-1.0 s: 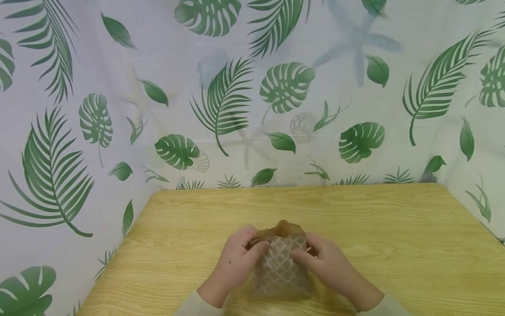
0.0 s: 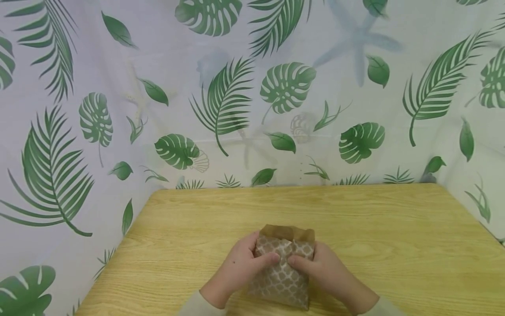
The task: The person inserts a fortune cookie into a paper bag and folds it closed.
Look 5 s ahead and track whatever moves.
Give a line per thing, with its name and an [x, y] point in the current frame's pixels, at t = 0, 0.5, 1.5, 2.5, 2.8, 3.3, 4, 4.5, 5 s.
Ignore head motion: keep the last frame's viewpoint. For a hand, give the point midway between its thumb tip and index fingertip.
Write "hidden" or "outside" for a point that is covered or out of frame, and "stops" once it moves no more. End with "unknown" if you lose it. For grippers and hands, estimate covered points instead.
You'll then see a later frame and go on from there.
brown paper bag with white pattern: [282, 268] [282, 269] [276, 268] [285, 260] [284, 259] [288, 262] [282, 272] [284, 276] [287, 277]
left hand: [286, 238] [287, 242] [282, 239] [273, 234] [272, 235] [283, 239] [289, 241] [284, 242] [280, 247]
right hand: [291, 245] [288, 247] [290, 241] [302, 238] [303, 242] [297, 244] [290, 247] [297, 245] [301, 244]

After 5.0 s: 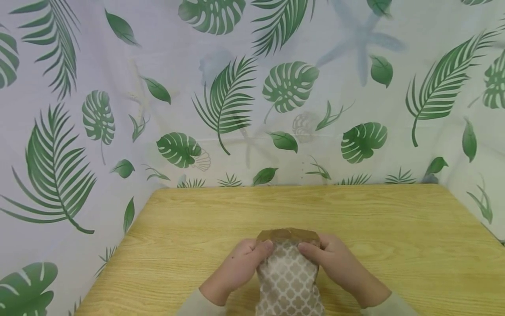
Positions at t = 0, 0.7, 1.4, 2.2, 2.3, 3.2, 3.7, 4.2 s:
brown paper bag with white pattern: [289, 276] [285, 279] [291, 281] [288, 283] [290, 286] [290, 288] [289, 287] [286, 285]
left hand: [281, 247] [278, 232] [276, 245] [288, 243] [289, 245] [292, 248] [287, 244] [282, 241]
right hand: [303, 243] [300, 233] [311, 244] [297, 239] [296, 241] [293, 250] [296, 247] [301, 244]

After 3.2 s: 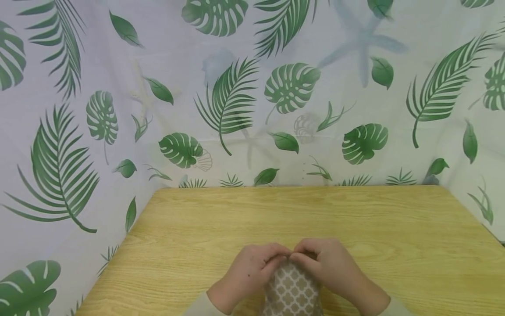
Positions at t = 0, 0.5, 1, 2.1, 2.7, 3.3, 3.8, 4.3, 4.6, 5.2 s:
left hand: [293, 247] [289, 244] [283, 241] [284, 239] [292, 244] [292, 246] [291, 248] [291, 247] [289, 246] [286, 243]
right hand: [295, 250] [297, 247] [302, 243] [298, 241] [295, 249] [292, 251] [294, 253] [296, 252] [295, 251] [300, 251]

